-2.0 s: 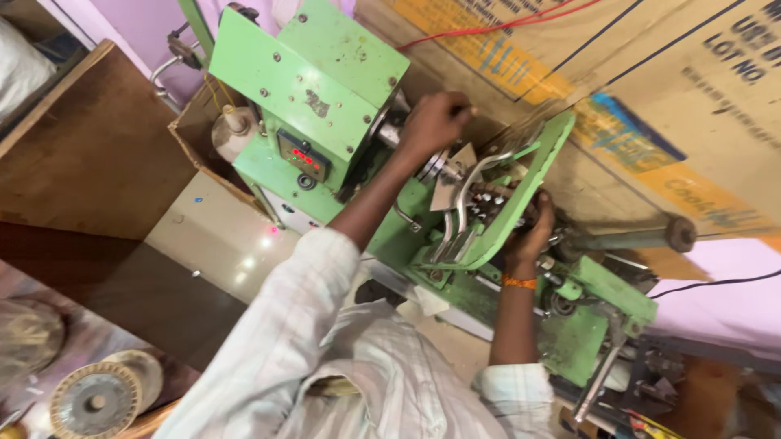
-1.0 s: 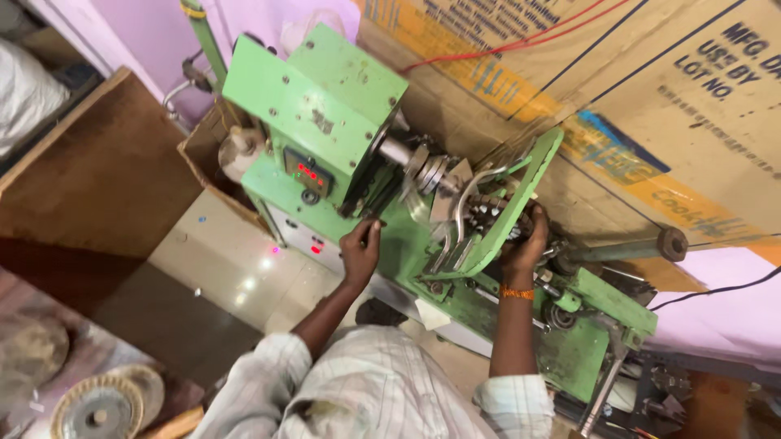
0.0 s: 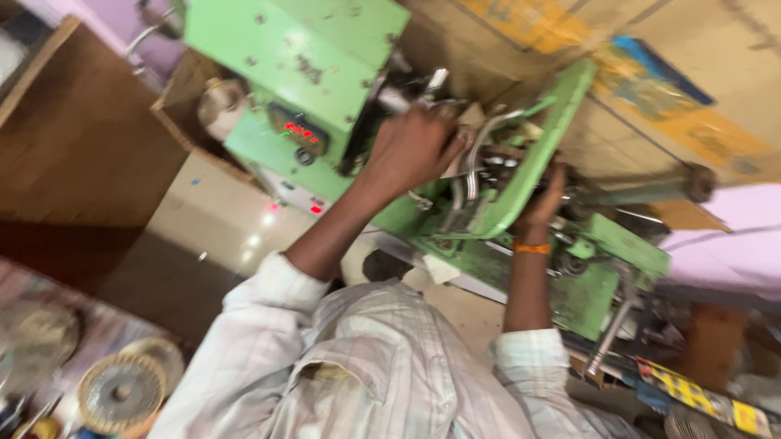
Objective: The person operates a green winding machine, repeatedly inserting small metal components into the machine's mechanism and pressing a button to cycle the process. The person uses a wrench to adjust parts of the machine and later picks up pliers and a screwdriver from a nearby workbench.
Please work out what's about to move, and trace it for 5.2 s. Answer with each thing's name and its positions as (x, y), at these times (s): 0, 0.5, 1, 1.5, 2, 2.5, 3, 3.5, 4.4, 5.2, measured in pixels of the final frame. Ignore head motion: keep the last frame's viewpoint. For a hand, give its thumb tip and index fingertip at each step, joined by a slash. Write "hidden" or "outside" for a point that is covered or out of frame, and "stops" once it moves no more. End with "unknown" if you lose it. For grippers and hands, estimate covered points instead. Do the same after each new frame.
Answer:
steel winding flyer with bent arm: (427, 107) (412, 121) stops
steel lever handle: (608, 339) (608, 339) (587, 322) (634, 316) (673, 318) hidden hidden hidden (644, 332) (629, 333)
left hand: (454, 152)/(436, 144) (413, 221)/(416, 187) (392, 242)/(399, 209) (392, 246)/(400, 207) (431, 242)/(417, 200) (425, 236)/(405, 199) (324, 202)/(312, 174) (315, 208)/(314, 180) (372, 173)/(405, 179) (352, 162)/(387, 176)
right hand: (559, 159)/(543, 148) (536, 164)/(523, 155) (582, 342)/(576, 348) (705, 330)/(700, 345) (523, 172)/(528, 159) (532, 170)/(529, 151) (532, 177)/(528, 162) (525, 165)/(526, 153) (717, 303)/(698, 301) (632, 340)/(620, 351)

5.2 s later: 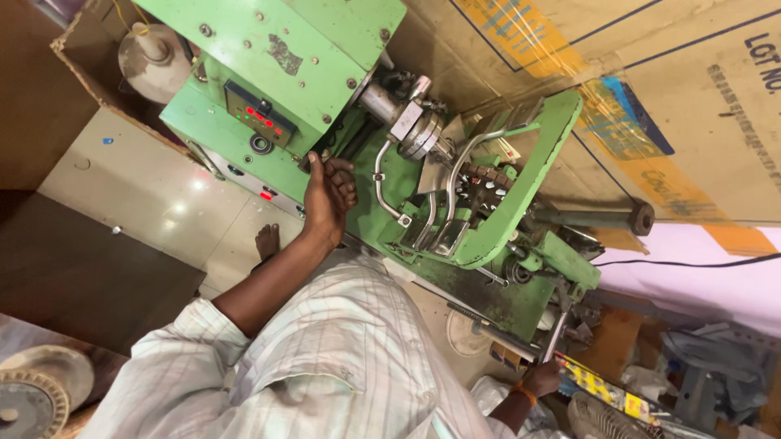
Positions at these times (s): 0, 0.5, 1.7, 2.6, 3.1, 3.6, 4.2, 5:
round slotted motor stator: (484, 189) (484, 189) (475, 182) (479, 178) (479, 173) (480, 178) (474, 180) (467, 175)
left hand: (310, 154)/(348, 172) (352, 124)/(381, 137) (439, 42)/(456, 15) (394, 245)/(411, 227) (408, 264)/(422, 227) (406, 272)/(422, 230) (369, 231)/(365, 208) (178, 161)/(171, 152)
right hand: (555, 345)/(543, 353) (600, 266)/(594, 270) (464, 183)/(472, 154) (472, 183)/(476, 151) (471, 179)/(477, 150) (473, 180)/(480, 153) (467, 179)/(473, 156) (462, 177)/(469, 153)

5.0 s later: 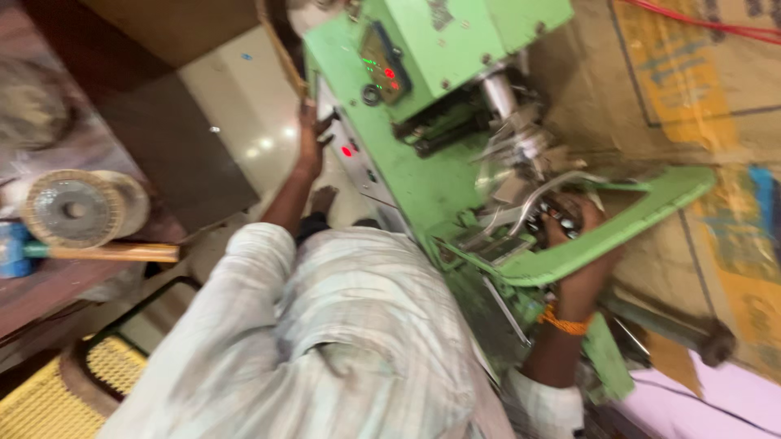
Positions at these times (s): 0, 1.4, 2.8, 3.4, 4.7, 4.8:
round slotted motor stator: (555, 217) (543, 215) (537, 207) (533, 205) (539, 211) (539, 212)
left hand: (305, 94)/(301, 86) (339, 210)/(332, 206) (346, 227)/(343, 219) stops
right hand: (547, 219)/(566, 198) (603, 223)/(590, 208) (584, 207)/(555, 196) stops

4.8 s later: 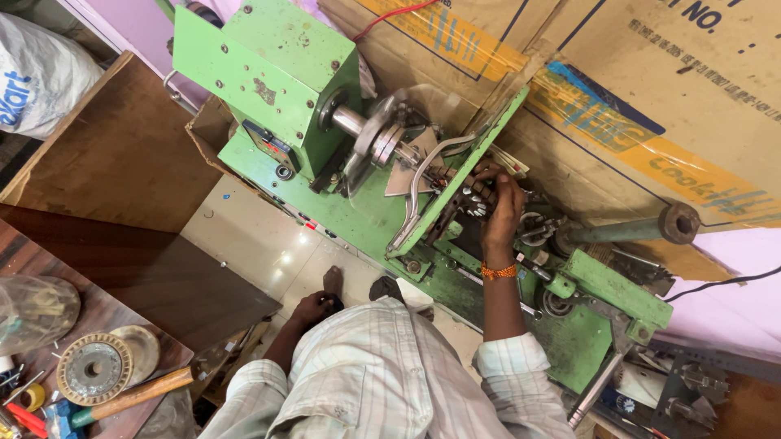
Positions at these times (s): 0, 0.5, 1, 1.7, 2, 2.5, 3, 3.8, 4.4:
right hand: (506, 174)/(482, 175) (505, 174)/(480, 178) (504, 172)/(481, 176) (504, 174)/(480, 177) (505, 174)/(482, 178) (503, 175)/(480, 180) (503, 174)/(481, 178) (505, 174)/(481, 177) (511, 172)/(497, 169)

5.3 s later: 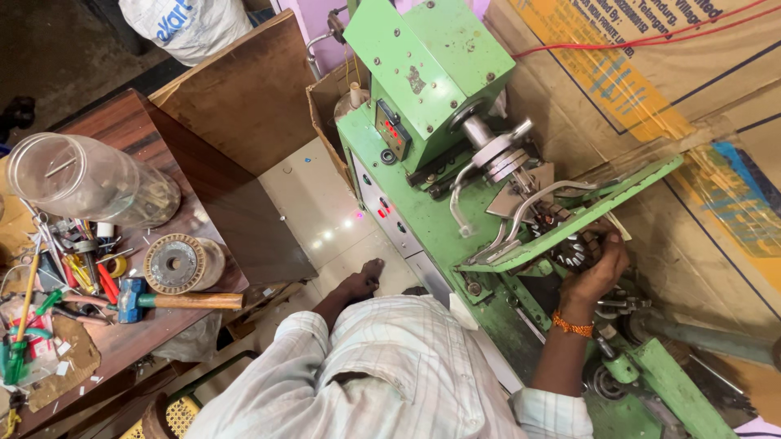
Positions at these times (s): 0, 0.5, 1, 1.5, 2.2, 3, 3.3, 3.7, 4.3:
steel winding flyer with bent arm: (491, 159) (491, 159) (496, 158) (505, 165) (505, 165) (504, 165) (499, 164) (497, 156) (493, 159)
left hand: (390, 286)/(388, 279) (404, 259)/(406, 255) (490, 136)/(511, 132) (343, 201)/(349, 209) (614, 60)/(628, 83) (448, 290)/(472, 262) (447, 285)/(468, 253) (457, 280)/(468, 248) (470, 287)/(480, 259)
right hand: (618, 236)/(596, 225) (620, 239)/(604, 229) (627, 241)/(613, 229) (631, 253)/(627, 242) (642, 251)/(626, 234) outside outside outside (572, 245)/(582, 227)

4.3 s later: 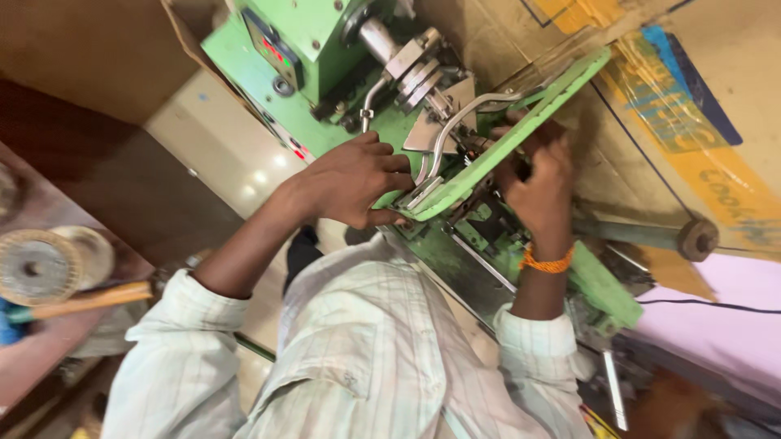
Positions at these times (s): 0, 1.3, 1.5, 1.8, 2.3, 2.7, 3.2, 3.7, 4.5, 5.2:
round slotted motor stator: (498, 159) (506, 159) (507, 159) (525, 157) (552, 163) (542, 164) (541, 158) (525, 166) (527, 181) (538, 197)
steel winding flyer with bent arm: (402, 68) (416, 82) stops
steel lever handle: (614, 390) hidden hidden hidden hidden hidden hidden hidden (608, 401) (596, 382)
left hand: (399, 224)/(406, 192) (421, 238)/(424, 187) (360, 162)/(374, 146) (418, 173)/(420, 171) (509, 156)/(518, 142) (506, 157)/(516, 146) (503, 155)/(508, 144) (495, 173)/(499, 145) (504, 173)/(512, 144) (504, 184)/(511, 159)
right hand: (500, 159)/(508, 138) (517, 155)/(525, 138) (521, 155)/(532, 137) (542, 153)/(553, 134) (550, 164)/(565, 144) (545, 167)/(559, 146) (530, 160)/(542, 136) (525, 159)/(538, 146) (639, 403)/(638, 409) (577, 403)/(577, 410)

